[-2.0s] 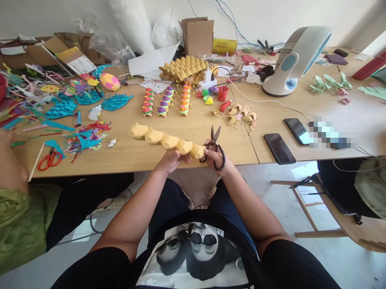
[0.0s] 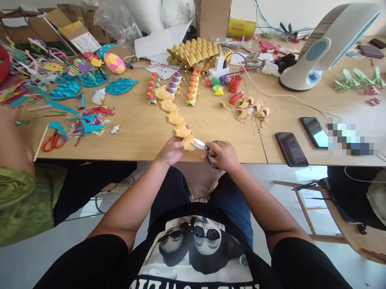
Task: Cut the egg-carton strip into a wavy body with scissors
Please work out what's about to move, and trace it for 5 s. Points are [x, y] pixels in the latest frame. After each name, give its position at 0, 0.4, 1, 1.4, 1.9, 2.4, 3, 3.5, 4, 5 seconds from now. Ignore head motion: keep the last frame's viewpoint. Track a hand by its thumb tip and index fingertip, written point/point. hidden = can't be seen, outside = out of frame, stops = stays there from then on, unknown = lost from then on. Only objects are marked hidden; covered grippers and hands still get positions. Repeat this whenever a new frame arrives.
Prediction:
black-handled scissors: [206, 149] [206, 149] [208, 148] [206, 148] [206, 149] [206, 149] [213, 143] [211, 146] [209, 147] [212, 155]
right hand: [203, 154]/[204, 146] [203, 154]/[205, 147] [204, 153]/[207, 146] [204, 152]/[206, 145] [205, 152]/[205, 146] [205, 153]/[205, 147] [206, 148]/[208, 141] [203, 152]/[206, 142] [202, 153]/[204, 143] [208, 161]/[211, 158]

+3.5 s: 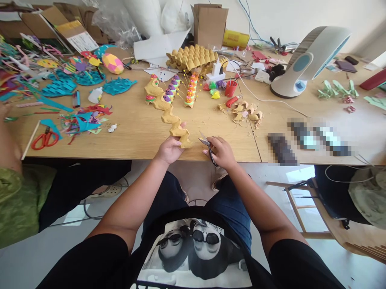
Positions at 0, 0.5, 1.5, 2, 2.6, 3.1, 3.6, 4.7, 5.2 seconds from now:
black-handled scissors: [209, 145] [208, 147] [210, 154] [209, 155] [209, 153] [213, 146] [221, 137] [233, 132] [229, 133]
left hand: [181, 143]/[183, 119] [183, 144]/[184, 119] [180, 145]/[188, 123] [180, 146]/[190, 125] [180, 146]/[191, 126] [180, 144]/[189, 125] [181, 144]/[187, 123] stops
right hand: [202, 151]/[204, 142] [201, 152]/[203, 143] [207, 160]/[209, 157] [205, 161]/[209, 158] [205, 160]/[208, 156] [206, 148]/[210, 149] [219, 134]/[215, 140] [238, 125]/[225, 131] [230, 130]/[221, 133]

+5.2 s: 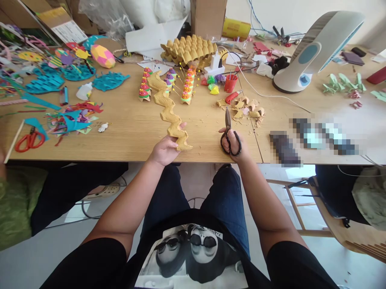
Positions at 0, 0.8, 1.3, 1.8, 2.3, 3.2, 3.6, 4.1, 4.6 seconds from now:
yellow egg-carton strip: [168, 112] [166, 113] [165, 111] [159, 109] [159, 109] [164, 109] [166, 108] [165, 110] [168, 113]
black-handled scissors: [229, 132] [209, 141] [203, 147] stops
left hand: [177, 145]/[183, 120] [173, 142]/[181, 120] [181, 147]/[183, 120] [181, 147]/[178, 118] [181, 148]/[175, 116] [182, 147]/[178, 118] [181, 146]/[178, 119] [182, 138]/[181, 127] [182, 140]/[183, 129]
right hand: [229, 129]/[220, 132] [200, 145]/[203, 143] [197, 152]/[200, 145] [197, 151]/[199, 145] [198, 151]/[200, 147] [198, 153]/[202, 151] [199, 152]/[202, 152] [199, 154]/[202, 149] [197, 155]/[201, 149]

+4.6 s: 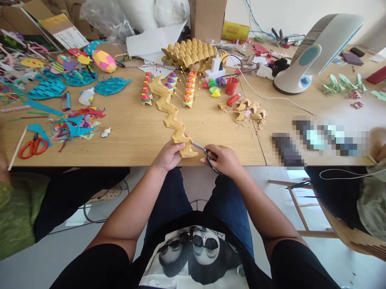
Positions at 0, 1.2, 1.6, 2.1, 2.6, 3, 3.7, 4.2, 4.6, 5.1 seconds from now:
yellow egg-carton strip: [171, 118] [169, 120] [170, 121] [167, 120] [167, 119] [172, 114] [196, 86] [199, 103] [191, 101] [188, 108]
black-handled scissors: [206, 153] [201, 149] [202, 150] [202, 150] [207, 147] [215, 142] [216, 106] [217, 106] [216, 104] [204, 120]
left hand: [185, 144]/[186, 133] [188, 147]/[190, 138] [190, 148]/[193, 141] [190, 148]/[191, 140] [187, 142]/[187, 137] [187, 143]/[187, 138] [202, 121]/[203, 115] [203, 118]/[204, 106] [192, 109]/[194, 108] [184, 107]/[189, 107]
right hand: [201, 159]/[204, 153] [195, 157]/[199, 148] [195, 158]/[199, 149] [196, 156]/[199, 148] [200, 150]/[204, 145] [206, 145]/[209, 141] [210, 104]/[207, 110] [207, 107]/[209, 105] [207, 106]/[208, 107] [197, 125]/[198, 116]

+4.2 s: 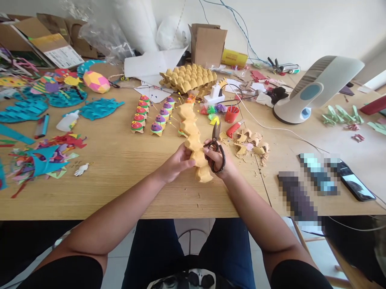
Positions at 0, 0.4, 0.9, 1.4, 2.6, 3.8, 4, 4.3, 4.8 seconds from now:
yellow egg-carton strip: [194, 143] [185, 141] [181, 150] [181, 154] [197, 148] [183, 157] [176, 163] [167, 160] [179, 163]
black-handled scissors: [215, 146] [214, 144] [199, 159] [200, 159] [216, 145] [208, 151] [205, 153] [201, 154] [202, 156]
left hand: [198, 163]/[201, 145] [186, 151]/[188, 147] [176, 149]/[182, 147] [177, 151]/[183, 154] [189, 153]/[198, 152] [178, 143]/[184, 142] [176, 140]/[182, 146] [171, 135]/[176, 142] [176, 142]/[178, 149]
right hand: [203, 149]/[205, 143] [204, 147]/[205, 145] [192, 164]/[193, 154] [193, 164]/[194, 155] [203, 152]/[209, 144] [195, 156]/[202, 147] [195, 157]/[199, 149] [194, 160]/[197, 153] [192, 158]/[197, 161]

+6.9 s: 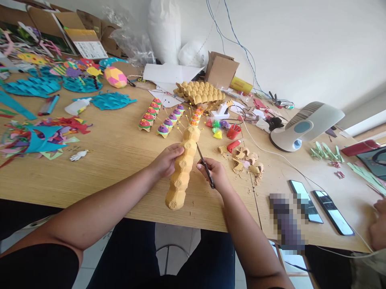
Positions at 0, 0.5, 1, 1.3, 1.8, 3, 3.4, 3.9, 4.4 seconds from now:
yellow egg-carton strip: [184, 165] [182, 164] [182, 166] [173, 164] [167, 161] [165, 161] [162, 156] [180, 174] [178, 176]
left hand: [185, 149]/[184, 152] [183, 145]/[183, 151] [184, 144]/[183, 149] [178, 141]/[183, 147] [177, 142]/[181, 144] [175, 142]/[179, 146] [181, 142]/[179, 146] [186, 145]/[186, 145] [182, 148]/[187, 147]
right hand: [196, 164]/[199, 169] [196, 164]/[200, 169] [198, 166]/[197, 166] [197, 164]/[201, 159] [201, 161]/[204, 152] [201, 161]/[204, 156] [197, 165]/[200, 161] [196, 167]/[198, 164] [200, 161]/[203, 159]

